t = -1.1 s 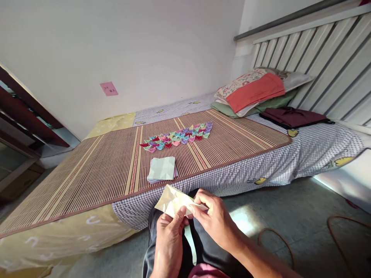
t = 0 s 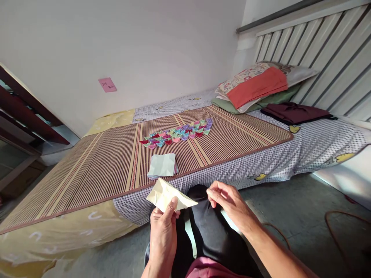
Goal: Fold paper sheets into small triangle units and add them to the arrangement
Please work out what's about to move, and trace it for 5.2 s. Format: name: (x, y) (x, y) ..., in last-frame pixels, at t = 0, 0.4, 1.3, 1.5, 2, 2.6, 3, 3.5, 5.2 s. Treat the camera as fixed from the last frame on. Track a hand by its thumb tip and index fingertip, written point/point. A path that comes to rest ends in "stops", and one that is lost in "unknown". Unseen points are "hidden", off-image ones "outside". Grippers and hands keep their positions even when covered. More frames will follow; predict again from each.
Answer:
pale yellow origami paper: (169, 196) (168, 198) (169, 201) (170, 200) (180, 197) (186, 194) (181, 197) (183, 195) (196, 217)
left hand: (181, 198)/(175, 199) (181, 200)/(177, 205) (183, 201)/(175, 199) (181, 199)/(174, 200) (190, 203)/(188, 202) (186, 204)/(187, 205) (186, 203)/(184, 205) (187, 203)/(190, 204) (190, 206)/(194, 216)
right hand: (204, 191)/(210, 202) (193, 201)/(196, 205) (193, 202)/(196, 213) (192, 202)/(199, 212) (191, 198)/(196, 208) (191, 197)/(199, 206) (186, 209)/(200, 219) (191, 205)/(194, 206) (190, 202)/(201, 212)

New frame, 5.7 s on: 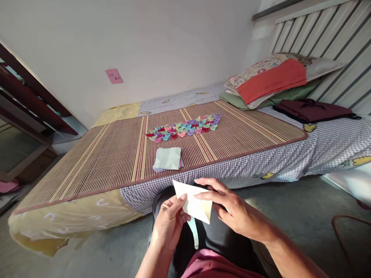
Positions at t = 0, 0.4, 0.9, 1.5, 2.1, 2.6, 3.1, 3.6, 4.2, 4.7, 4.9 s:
pale yellow origami paper: (194, 201) (190, 196) (192, 198) (191, 198) (186, 196) (187, 196) (187, 197) (195, 199) (197, 201) (200, 200) (199, 204)
left hand: (189, 195)/(190, 199) (193, 196)/(198, 197) (196, 199)/(199, 200) (199, 199)/(200, 199) (192, 198)/(194, 202) (193, 197)/(194, 200) (194, 199)/(195, 203) (194, 198)/(193, 201) (193, 197)/(196, 201) stops
right hand: (219, 203)/(194, 198) (201, 198)/(202, 207) (201, 196)/(206, 205) (202, 195)/(206, 202) (200, 194)/(200, 189) (197, 187)/(201, 204) (202, 188)/(198, 182) (195, 194)/(201, 203) (198, 202)/(199, 203) (193, 200)/(199, 203) (194, 199)/(193, 203)

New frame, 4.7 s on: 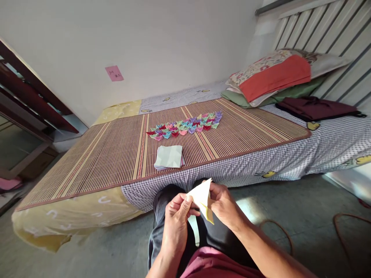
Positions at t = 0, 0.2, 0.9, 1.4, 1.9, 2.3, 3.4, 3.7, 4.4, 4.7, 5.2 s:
pale yellow origami paper: (202, 198) (200, 202) (196, 209) (195, 205) (188, 197) (185, 197) (188, 197) (190, 198) (191, 198) (190, 199) (194, 204)
left hand: (194, 196)/(195, 202) (193, 194)/(197, 201) (192, 194)/(192, 202) (195, 196)/(196, 195) (183, 192)/(183, 185) (184, 190)/(182, 189) (186, 191)/(187, 191) (189, 192)/(188, 198) (192, 190)/(193, 194) (191, 189)/(188, 197) (195, 194)/(192, 206)
right hand: (194, 198)/(200, 201) (196, 197)/(195, 200) (199, 196)/(188, 197) (192, 192)/(204, 203) (201, 193)/(200, 199) (199, 196)/(198, 201) (192, 191)/(197, 198) (196, 192)/(204, 201) (198, 189)/(204, 200) (197, 192)/(203, 200) (196, 187)/(198, 198)

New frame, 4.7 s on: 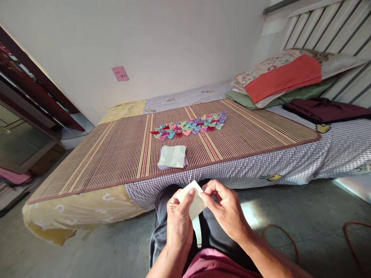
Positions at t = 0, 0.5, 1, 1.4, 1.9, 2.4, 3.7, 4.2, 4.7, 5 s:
pale yellow origami paper: (194, 199) (198, 204) (202, 198) (200, 199) (202, 200) (204, 200) (199, 219) (197, 197) (190, 184) (190, 183)
left hand: (195, 189)/(192, 197) (199, 194)/(196, 206) (180, 189)/(186, 189) (201, 200)/(201, 194) (199, 196)/(201, 195) (200, 200)/(199, 191) (195, 218)/(201, 211) (198, 208)/(200, 188) (197, 189)/(193, 176) (195, 183)/(194, 176)
right hand: (201, 192)/(207, 200) (201, 187)/(202, 198) (207, 183)/(208, 193) (201, 187)/(207, 195) (203, 189)/(203, 188) (207, 191)/(205, 192) (200, 202)/(206, 209) (202, 179)/(208, 192) (193, 180)/(198, 180) (191, 179)/(198, 180)

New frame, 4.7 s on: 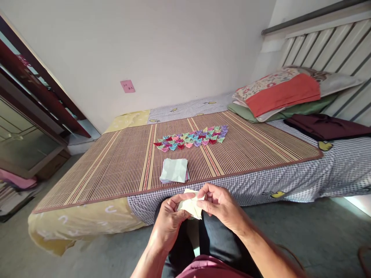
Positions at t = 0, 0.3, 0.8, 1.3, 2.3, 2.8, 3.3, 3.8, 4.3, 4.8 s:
pale yellow origami paper: (192, 205) (192, 204) (191, 202) (188, 201) (183, 193) (182, 190) (185, 195) (195, 199) (194, 199) (195, 203)
left hand: (198, 212)/(195, 196) (196, 206)/(196, 196) (198, 209)/(193, 195) (197, 208)/(192, 194) (190, 198)/(187, 190) (186, 196)/(187, 184) (188, 201)/(190, 193) (196, 204)/(198, 203) (193, 199)/(180, 183) (189, 196)/(194, 197)
right hand: (194, 202)/(199, 200) (193, 201)/(199, 200) (193, 197)/(197, 201) (198, 208)/(193, 200) (193, 200)/(190, 199) (194, 197)/(187, 201) (195, 180)/(192, 181) (190, 184)/(195, 195) (191, 186)/(195, 194) (189, 185)/(192, 195)

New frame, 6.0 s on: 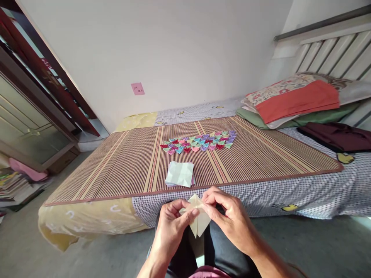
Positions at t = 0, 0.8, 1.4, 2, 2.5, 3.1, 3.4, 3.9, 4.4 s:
pale yellow origami paper: (197, 215) (197, 217) (198, 221) (200, 223) (202, 224) (198, 219) (196, 217) (204, 223) (212, 217)
left hand: (202, 213)/(194, 216) (203, 214)/(194, 224) (200, 211)/(191, 221) (204, 211)/(197, 214) (206, 214)/(195, 227) (196, 205)/(194, 217) (194, 204)/(191, 215) (207, 213)/(197, 227) (192, 206)/(199, 225)
right hand: (202, 202)/(210, 214) (202, 203)/(208, 214) (205, 204)/(210, 217) (204, 204)/(211, 219) (205, 204)/(214, 218) (196, 209)/(214, 219) (202, 206)/(211, 219) (203, 201)/(208, 216) (209, 196)/(214, 211)

